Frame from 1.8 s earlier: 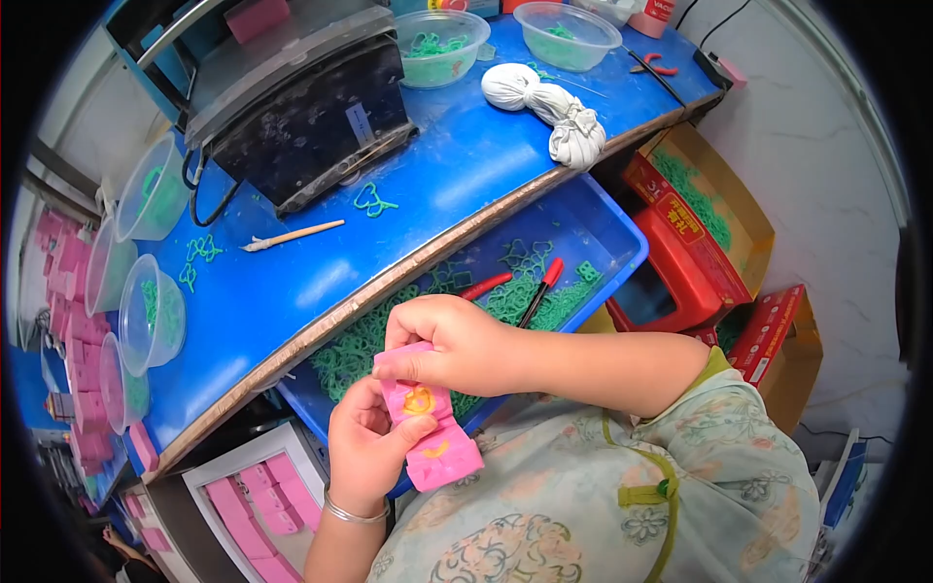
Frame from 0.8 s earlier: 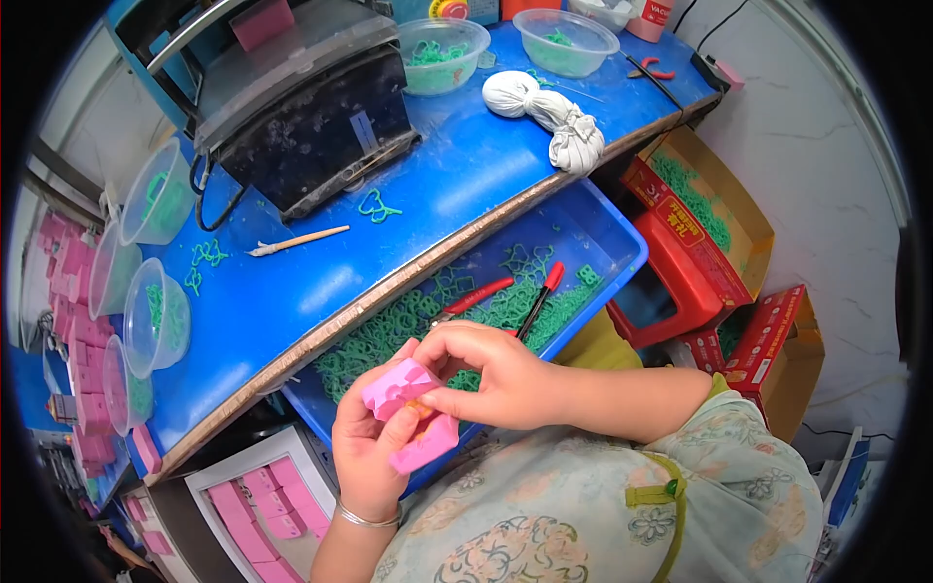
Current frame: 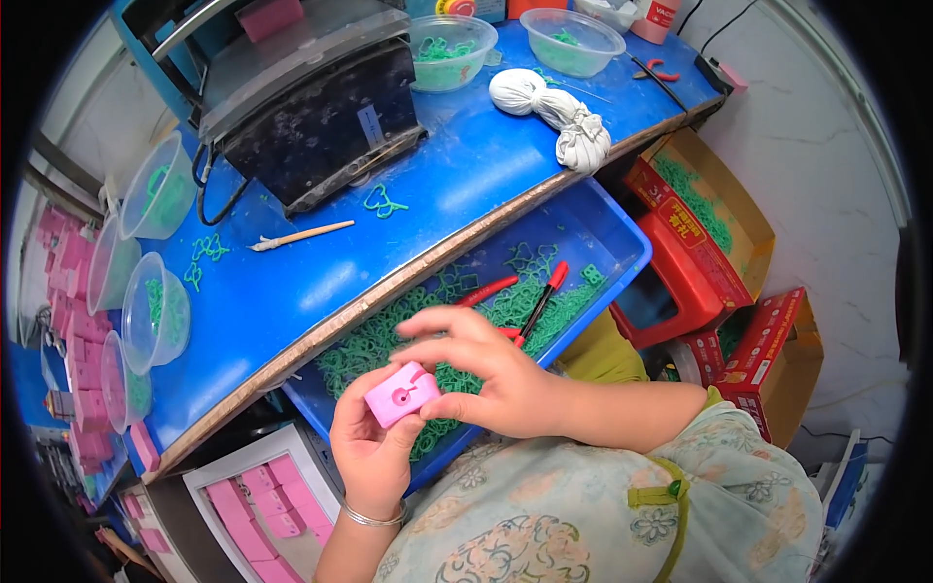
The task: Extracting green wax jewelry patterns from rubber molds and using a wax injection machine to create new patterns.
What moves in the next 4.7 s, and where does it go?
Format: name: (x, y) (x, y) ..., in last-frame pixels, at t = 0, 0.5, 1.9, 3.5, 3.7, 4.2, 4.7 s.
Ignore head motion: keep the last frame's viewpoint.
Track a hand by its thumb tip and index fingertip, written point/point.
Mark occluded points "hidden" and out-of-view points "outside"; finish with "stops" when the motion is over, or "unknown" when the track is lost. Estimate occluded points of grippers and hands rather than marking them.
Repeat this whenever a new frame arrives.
pink rubber mold: (402, 395) (388, 408) (232, 343) (241, 331) stops
clear plastic sheet: (299, 51) (299, 51) (360, 420) (294, 92) (285, 74) (282, 92) (269, 104)
left hand: (422, 418)/(384, 371) (415, 428)/(359, 366) (288, 371)/(202, 333) (270, 325)/(209, 312) unknown
right hand: (425, 410)/(415, 363) (394, 439)/(362, 384) (459, 463)/(397, 418) (381, 45)/(334, 68) (356, 27)/(332, 73) (343, 27)/(329, 77) (326, 36)/(336, 76)

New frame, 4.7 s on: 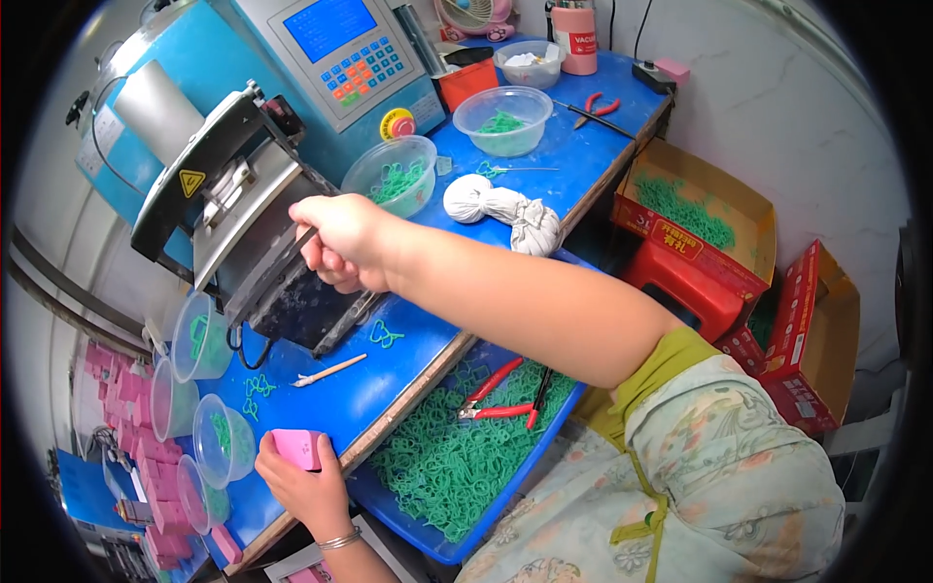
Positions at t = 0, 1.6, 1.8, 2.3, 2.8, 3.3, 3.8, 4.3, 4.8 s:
pink rubber mold: hidden outside outside (435, 520) (430, 510) (422, 488) (432, 474) (422, 472) (461, 453)
clear plastic sheet: (273, 270) hidden hidden (278, 238) stops
pink and yellow mold insert: hidden hidden hidden hidden (454, 487) (441, 475) (450, 340) (458, 302) (458, 302)
left hand: (318, 443)/(266, 438) outside outside (479, 511)/(426, 487) (475, 513)/(428, 477) (437, 505)/(416, 451) (414, 495)/(415, 444) (450, 472)/(405, 464) (509, 491)/(417, 437)
right hand: (293, 215)/(311, 252) (328, 161)/(356, 200) (341, 326)/(344, 356) (435, 537)/(449, 502) (446, 483)/(474, 506) (444, 449)/(470, 489) (458, 348)/(445, 376) (448, 454)/(444, 466) (458, 434)/(440, 454)

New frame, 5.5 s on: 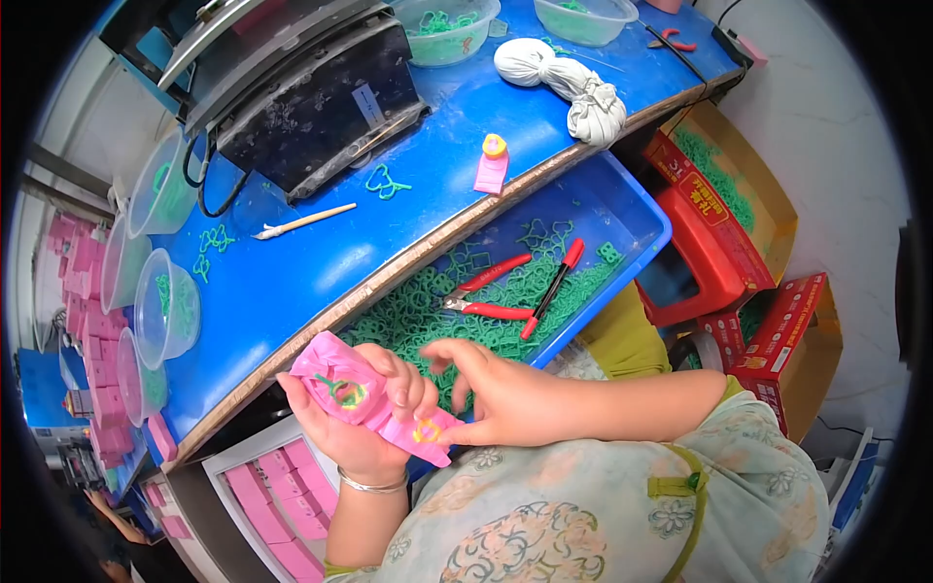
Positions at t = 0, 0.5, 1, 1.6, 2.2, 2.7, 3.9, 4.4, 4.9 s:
pink rubber mold: (364, 396) (395, 403) (405, 407) (403, 401) (414, 396) (374, 382) (416, 412) (413, 411) (272, 364)
green wax ring pattern: (343, 391) (368, 394) (393, 397) (395, 380) hidden hidden (403, 400) (422, 386) (445, 368)
left hand: (275, 376)/(375, 364) (320, 365)/(370, 331) (326, 361)/(394, 345) (332, 346)/(402, 328) (364, 362)/(398, 336) (417, 361)/(375, 315) (331, 380)/(383, 320) (345, 389)/(372, 321) (278, 358)/(216, 338)
right hand: (448, 443)/(430, 355) (432, 457)/(390, 428) (425, 401)/(392, 361) (428, 356)/(428, 368) (409, 378)/(418, 366) (404, 419)/(391, 388) (421, 400)/(421, 389) (418, 406)/(417, 396) (439, 347)/(422, 349)

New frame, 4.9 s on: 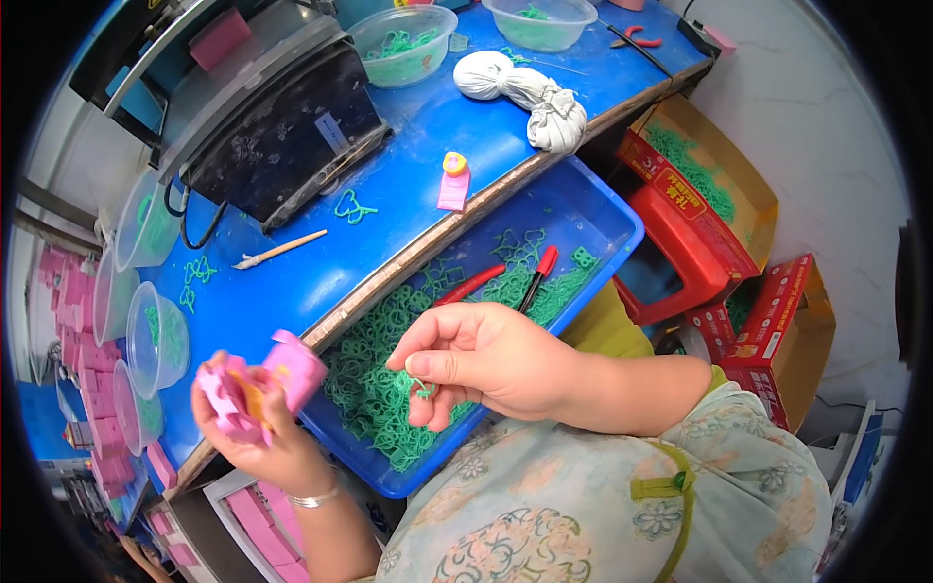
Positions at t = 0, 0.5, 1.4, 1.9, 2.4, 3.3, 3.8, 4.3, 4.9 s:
pink rubber mold: (258, 389) (234, 330) stops
green wax ring pattern: (417, 385) (403, 389) (376, 392) (386, 427) (375, 403) (389, 412) stops
left hand: (262, 383)/(205, 367) (294, 377)/(225, 341) (405, 410)/(384, 393) (398, 410)/(392, 408) (401, 408)/(388, 399) (408, 432)/(376, 399) (406, 430)/(372, 404) (387, 432)/(351, 391) (374, 424)/(360, 393)
right hand: (409, 365)/(394, 368) (409, 373)/(393, 364) (421, 412)/(414, 399) (417, 413)/(416, 415) (405, 410)/(396, 393) (416, 414)/(399, 400) (415, 408)/(399, 396) (421, 409)/(411, 392) (421, 427)/(413, 406)

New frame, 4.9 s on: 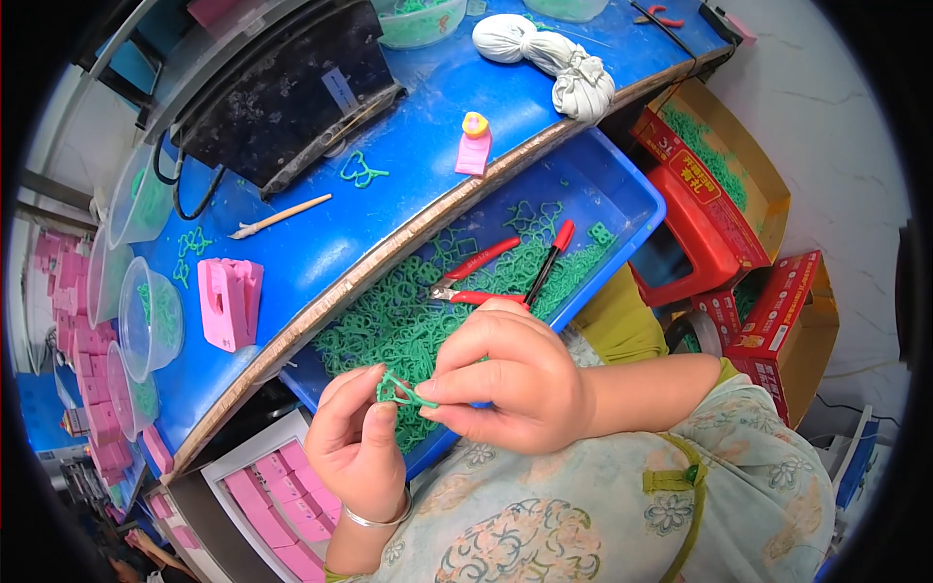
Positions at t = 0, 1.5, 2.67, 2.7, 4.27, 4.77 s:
green wax ring pattern: (399, 391) (342, 409) (400, 402) (400, 403) hidden (397, 398)
wooden stick with white cloth tip: (283, 216) (293, 288) (500, 429) (499, 429) (499, 425) (491, 429)
left hand: (383, 406)/(368, 372) (323, 416)/(320, 364) (371, 404)/(380, 361) (371, 403)/(381, 361) unknown
right hand: (435, 411)/(429, 389) (358, 332)/(318, 296) (462, 422)/(455, 415) (461, 421)/(455, 415) (468, 414)/(452, 419) (453, 423)/(436, 415)

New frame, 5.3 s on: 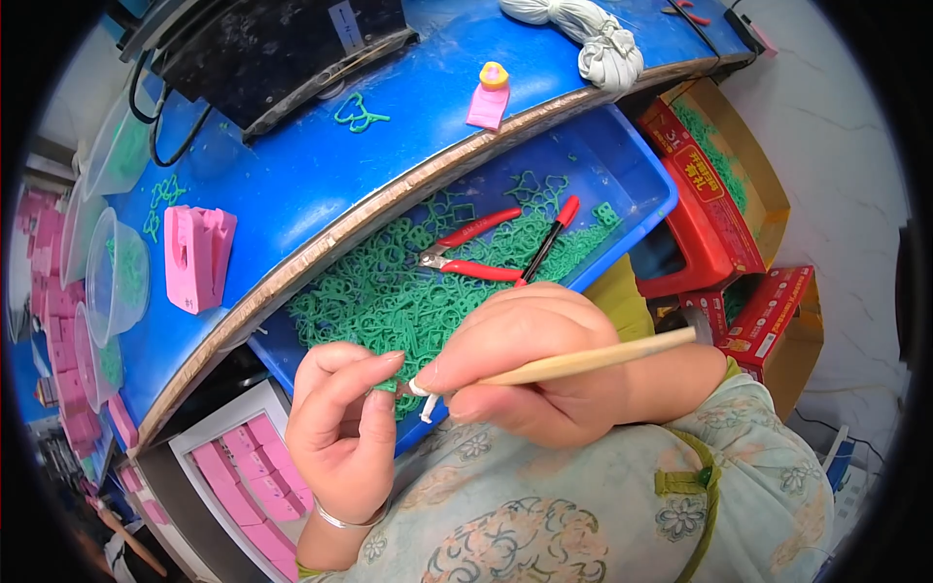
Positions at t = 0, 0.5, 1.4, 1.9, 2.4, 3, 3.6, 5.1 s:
green wax ring pattern: (391, 388) (393, 386) (401, 391) hidden hidden (408, 392) (411, 392) hidden
wooden stick with white cloth tip: (551, 366) (546, 410) (530, 349) (546, 359) (541, 361) (543, 347) (542, 345) (546, 352)
right hand: (451, 417)/(431, 377) (439, 443)/(415, 390) (450, 391)/(426, 369) (448, 404)/(447, 378) (446, 404)/(440, 375) (462, 387)/(448, 361) (455, 389)/(447, 368) (449, 397)/(447, 373)

